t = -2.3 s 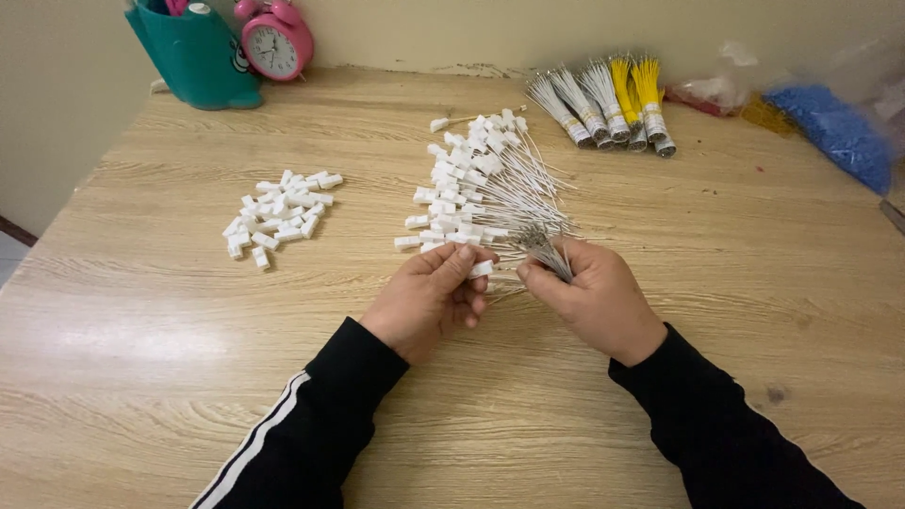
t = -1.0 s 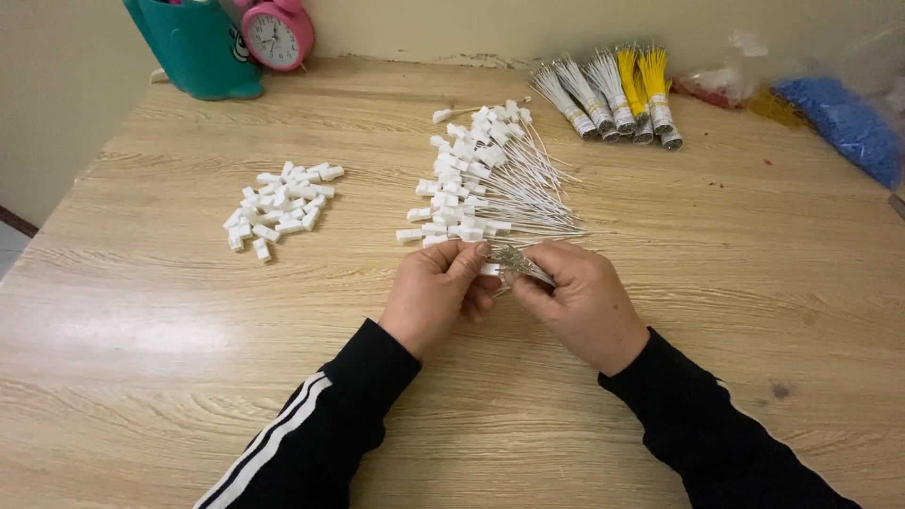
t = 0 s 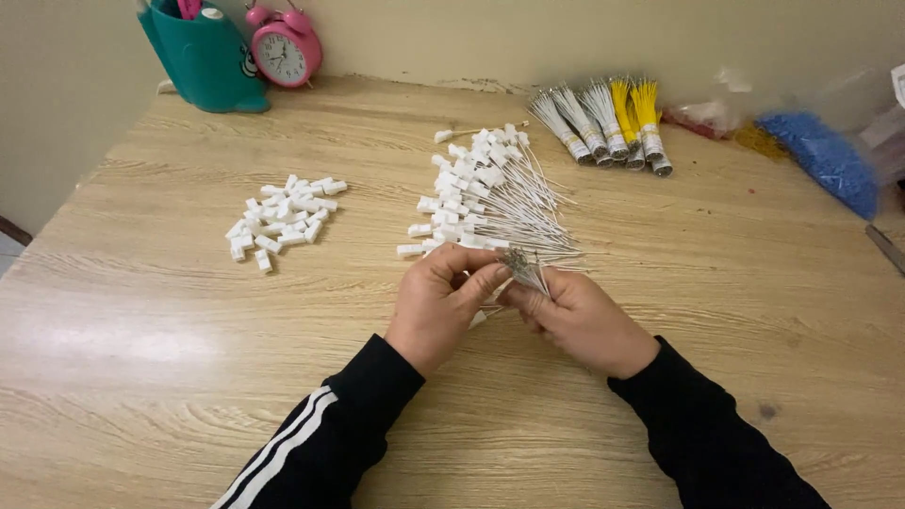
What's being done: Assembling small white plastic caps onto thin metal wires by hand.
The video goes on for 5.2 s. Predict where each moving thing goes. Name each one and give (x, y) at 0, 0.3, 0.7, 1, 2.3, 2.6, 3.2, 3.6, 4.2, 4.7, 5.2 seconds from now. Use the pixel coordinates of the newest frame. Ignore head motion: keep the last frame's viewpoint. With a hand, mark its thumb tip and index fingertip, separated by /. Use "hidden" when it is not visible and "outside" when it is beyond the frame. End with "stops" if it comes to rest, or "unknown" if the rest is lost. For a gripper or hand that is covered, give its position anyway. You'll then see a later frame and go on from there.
bundle of thin white wires: (529, 276) (527, 278) (539, 266) (553, 255) (542, 269) (537, 274) (534, 285) (526, 291) (528, 281) (575, 250) (533, 273)
left hand: (503, 265)/(499, 259) (500, 263)/(500, 266) (495, 267)/(497, 268) (430, 222)/(426, 190) (470, 260)/(488, 265) (469, 258)/(489, 272) (471, 262)/(492, 278) (479, 268)/(494, 281) (485, 264)/(495, 276) (476, 262)/(479, 259) (482, 267)/(488, 272)
right hand: (511, 280)/(521, 310) (510, 284)/(522, 313) (520, 272)/(524, 299) (529, 265)/(534, 291) (536, 280)/(536, 285) (524, 292)/(528, 296) (517, 297)/(525, 302) (517, 305)/(518, 303) (511, 291)/(506, 291) (559, 244)/(534, 267) (516, 281)/(521, 311)

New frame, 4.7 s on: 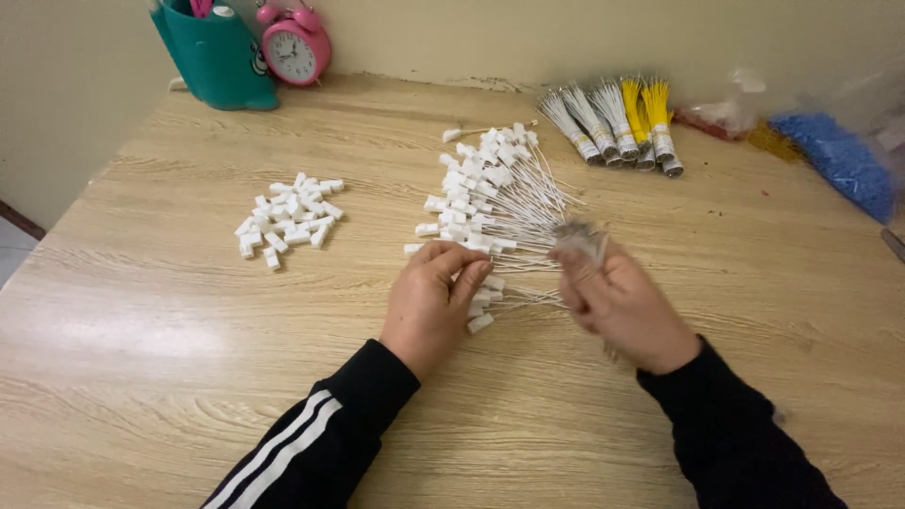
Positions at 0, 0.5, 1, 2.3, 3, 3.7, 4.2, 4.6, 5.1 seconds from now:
bundle of thin white wires: (584, 252) (541, 274) (561, 269) (558, 267) (555, 269) (559, 263) (545, 282) (538, 281) (561, 257)
left hand: (484, 262)/(486, 259) (490, 267)/(496, 272) (391, 235)/(384, 223) (498, 293)/(498, 258) (497, 294)/(498, 274) (493, 292)/(497, 263) (498, 298)/(502, 272) (499, 294)/(501, 271) (495, 287)/(499, 265)
right hand: (568, 245)/(543, 268) (524, 282)/(529, 312) (530, 283)/(539, 301) (531, 288)/(531, 289) (528, 284)/(527, 282) (538, 280)/(535, 280) (528, 289)/(527, 289) (525, 290)/(519, 286) (544, 263)/(532, 280)

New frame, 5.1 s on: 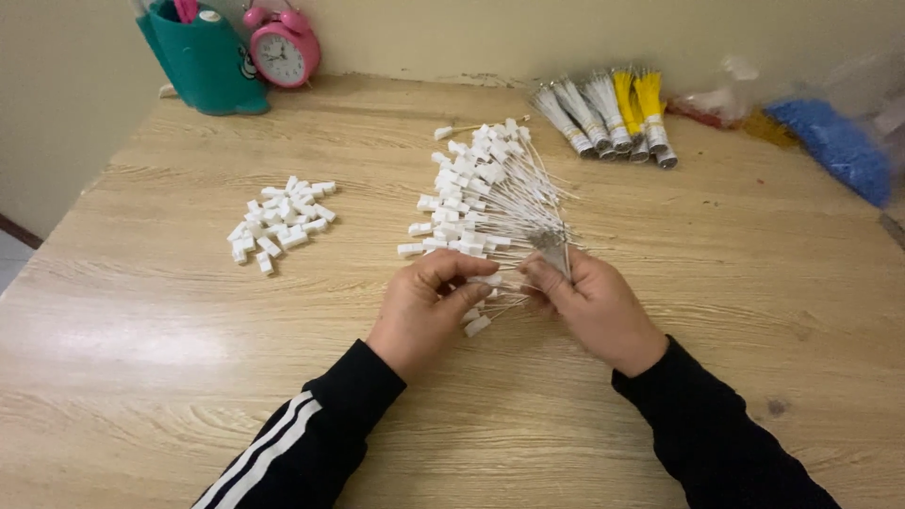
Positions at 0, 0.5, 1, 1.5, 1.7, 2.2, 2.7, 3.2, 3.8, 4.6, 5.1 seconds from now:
bundle of thin white wires: (554, 254) (540, 273) (527, 280) (545, 273) (548, 263) (544, 266) (541, 266) (543, 273) (543, 269) (535, 279) (526, 280)
small white plastic cap: (264, 263) (264, 263) (264, 263) (264, 263) (295, 262) (375, 260) (463, 257) (482, 271) (477, 264) (488, 274) (491, 276)
left hand: (490, 287)/(493, 264) (492, 265)/(492, 246) (490, 270)/(490, 265) (480, 271)/(476, 265) (303, 251)/(286, 233) (266, 263)/(264, 250) (465, 262)/(465, 246) (474, 263)/(482, 254) (466, 255)/(470, 260) (476, 262)/(475, 269) (483, 265)/(477, 271)
right hand: (537, 262)/(526, 279) (520, 277)/(528, 314) (512, 290)/(507, 312) (528, 279)/(528, 290) (525, 277)/(538, 303) (522, 279)/(533, 301) (534, 275)/(531, 281) (522, 281)/(516, 277) (526, 275)/(524, 273) (510, 285)/(512, 275) (508, 288)/(505, 280)

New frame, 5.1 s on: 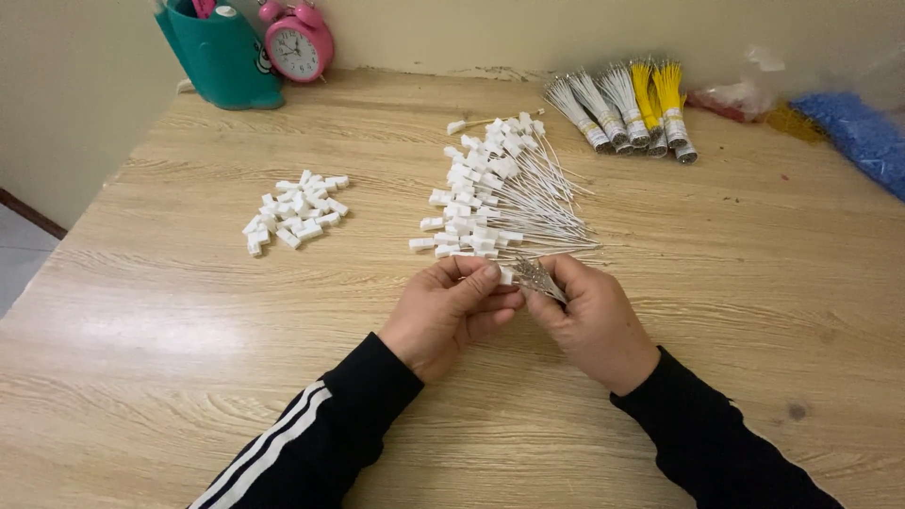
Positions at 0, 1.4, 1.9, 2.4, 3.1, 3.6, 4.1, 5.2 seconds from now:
bundle of thin white wires: (540, 280) (543, 277) (555, 268) (568, 261) (560, 262) (563, 264) (572, 265) (564, 272)
small white plastic cap: (288, 238) (288, 238) (288, 238) (301, 254) (317, 275) (396, 275) (496, 275) (492, 276)
left hand: (496, 265)/(491, 270) (502, 262)/(505, 261) (493, 268)/(498, 271) (343, 240)/(351, 222) (304, 285)/(316, 255) (350, 276)/(357, 261) (496, 289)/(504, 260) (474, 259)/(499, 267)
right hand: (522, 288)/(519, 279) (525, 279)/(538, 328) (528, 277)/(539, 304) (541, 273)/(559, 300) (535, 275)/(552, 303) (536, 283)/(539, 293) (544, 278)/(542, 274) (546, 279)/(545, 276)

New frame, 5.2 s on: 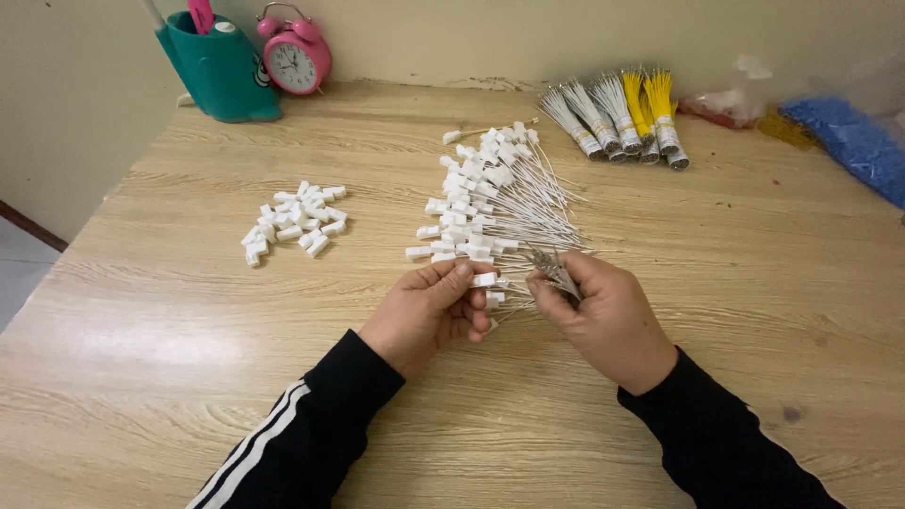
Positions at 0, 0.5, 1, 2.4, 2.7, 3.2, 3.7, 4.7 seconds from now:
bundle of thin white wires: (557, 276) (542, 292) (525, 293) (549, 275) (556, 275) (563, 280) (555, 279) (563, 293)
left hand: (469, 263)/(493, 272) (475, 267)/(495, 275) (480, 267)/(496, 274) (484, 276)/(493, 288) (481, 274)/(493, 288) (492, 275)/(511, 281) (485, 271)/(497, 290) (490, 275)/(495, 312)
right hand: (540, 283)/(538, 280) (526, 303)/(526, 279) (511, 308)/(511, 290) (530, 278)/(522, 306) (531, 279)/(528, 301) (530, 288)/(534, 305) (520, 295)/(522, 291) (550, 296)/(542, 276)

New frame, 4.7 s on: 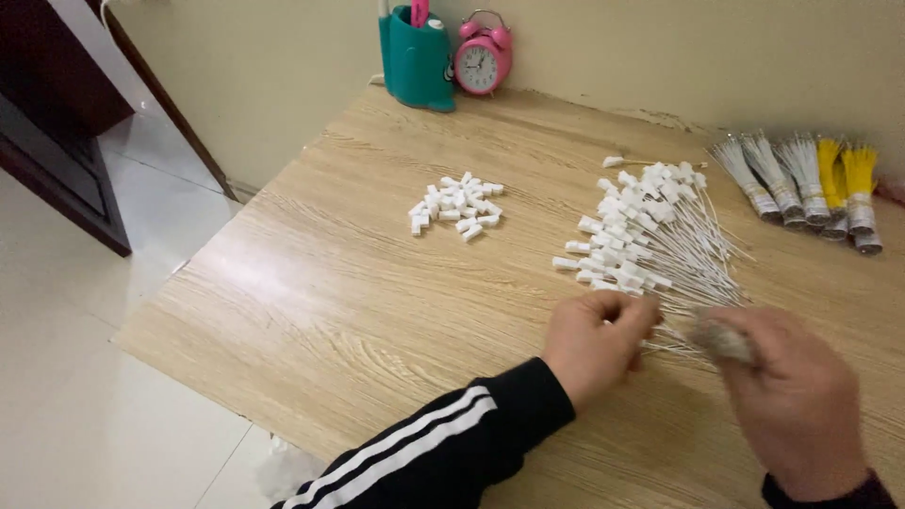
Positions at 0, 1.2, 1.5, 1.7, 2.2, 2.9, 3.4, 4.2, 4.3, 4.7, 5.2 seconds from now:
bundle of thin white wires: (724, 341) (750, 322) (755, 325) (743, 331) (733, 337) (727, 336) (713, 338) (895, 313) outside (814, 312) (750, 326)
small white plastic cap: hidden (501, 209) (653, 302) (647, 306) (650, 314) (652, 315) (652, 321) (634, 308) (633, 306) hidden hidden
left hand: (657, 300)/(652, 337) (500, 224)/(493, 198) (648, 313)/(655, 292) (644, 314)/(652, 296) (649, 321)/(654, 303) (652, 320)/(657, 304) (657, 331)/(659, 314) (627, 310)/(622, 299) (629, 319)/(624, 288) (471, 228)/(470, 222) (573, 258)/(580, 243)
right hand: (707, 339)/(703, 317) (712, 326)/(707, 331) (723, 324)/(716, 330) (714, 326)/(714, 335) (702, 328)/(706, 328) (705, 337)/(708, 328) (691, 338)/(684, 324) (853, 291)/(810, 302) (900, 286)/(874, 288) (782, 300)/(756, 320) (719, 311)/(700, 337)

